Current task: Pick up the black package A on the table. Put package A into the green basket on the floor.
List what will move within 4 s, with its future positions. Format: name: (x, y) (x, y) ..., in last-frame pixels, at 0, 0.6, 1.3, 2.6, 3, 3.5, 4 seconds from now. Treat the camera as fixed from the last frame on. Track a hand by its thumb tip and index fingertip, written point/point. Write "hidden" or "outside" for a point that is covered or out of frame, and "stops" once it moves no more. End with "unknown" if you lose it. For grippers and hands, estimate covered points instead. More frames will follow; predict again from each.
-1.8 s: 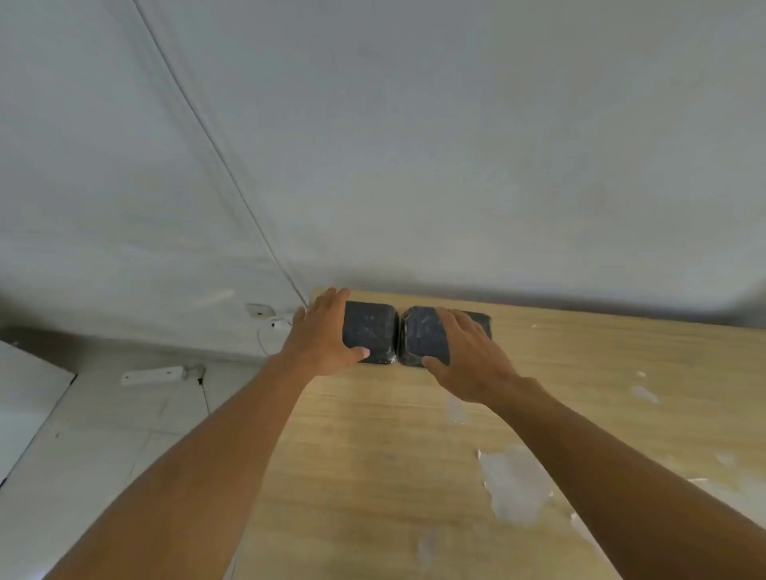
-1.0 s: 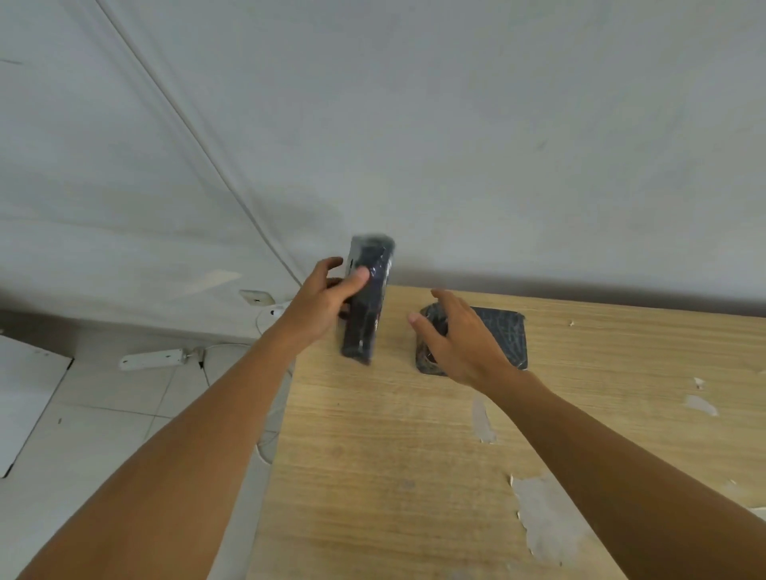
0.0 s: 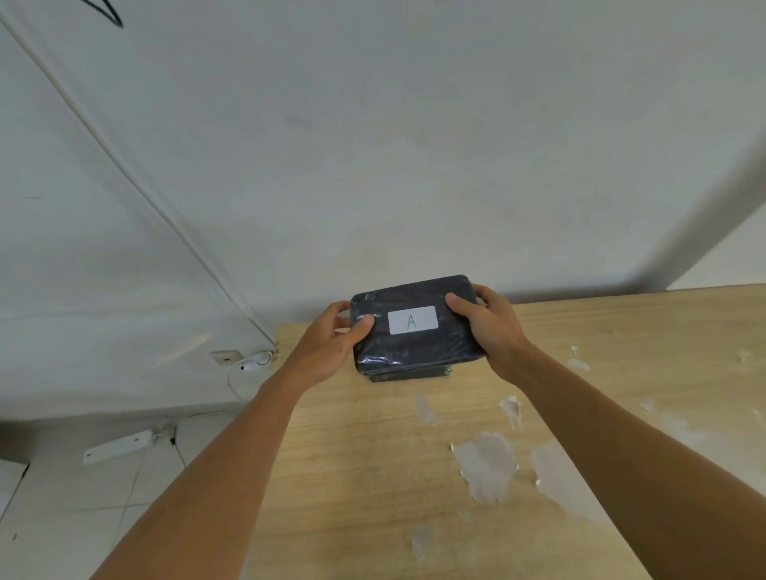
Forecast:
black package labeled A: (416, 325) (550, 386) outside outside outside outside outside
left hand: (370, 314)/(364, 306) (513, 352)/(491, 347) outside outside outside outside outside
right hand: (448, 296)/(450, 291) (611, 358)/(598, 351) outside outside outside outside outside

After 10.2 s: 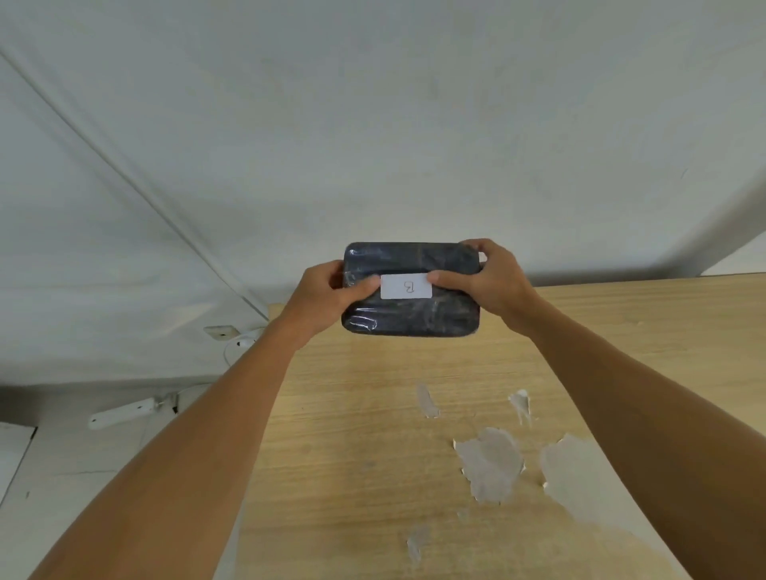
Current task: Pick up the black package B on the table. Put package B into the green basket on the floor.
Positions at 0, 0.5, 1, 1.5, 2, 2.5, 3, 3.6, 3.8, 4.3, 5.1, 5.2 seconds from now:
black package labeled B: (410, 288) (397, 304) (406, 304) (426, 304) (464, 318) outside outside hidden hidden hidden outside outside
left hand: (376, 276)/(372, 276) (399, 300)/(392, 281) (386, 305)/(356, 244) (407, 303)/(371, 261) (441, 306)/(407, 275) (754, 380)/(678, 355) outside unknown
right hand: (430, 276)/(455, 250) (407, 267)/(433, 231) (408, 336)/(417, 292) (441, 289)/(482, 259) (496, 302)/(527, 263) outside unknown

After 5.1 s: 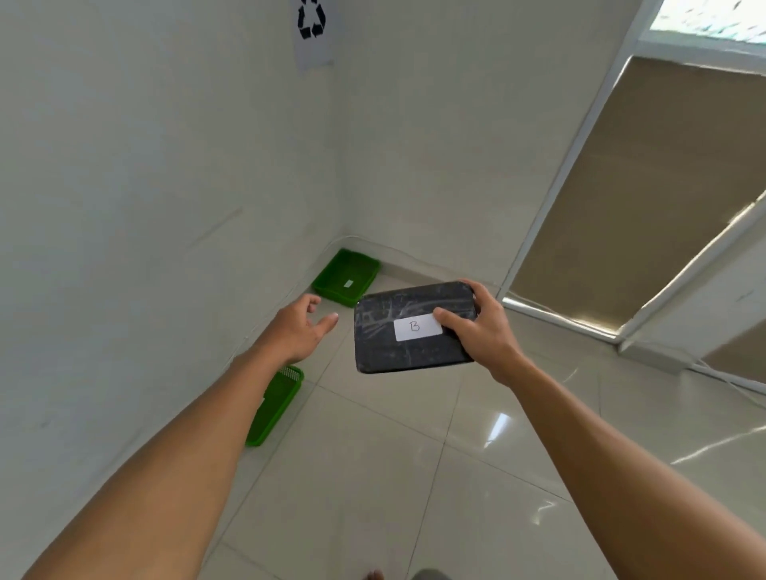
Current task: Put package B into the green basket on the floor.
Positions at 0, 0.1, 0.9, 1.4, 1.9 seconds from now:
black package labeled B: (415, 326) (407, 300) (363, 210) (355, 243) (340, 281)
left hand: (338, 313)/(320, 298) (336, 292)/(322, 280) (326, 216)/(317, 216) (333, 246)/(326, 244) (329, 286)/(320, 281)
right hand: (436, 308)/(451, 284) (424, 282)/(438, 261) (369, 200)/(376, 192) (358, 235)/(365, 230) (342, 276)/(347, 271)

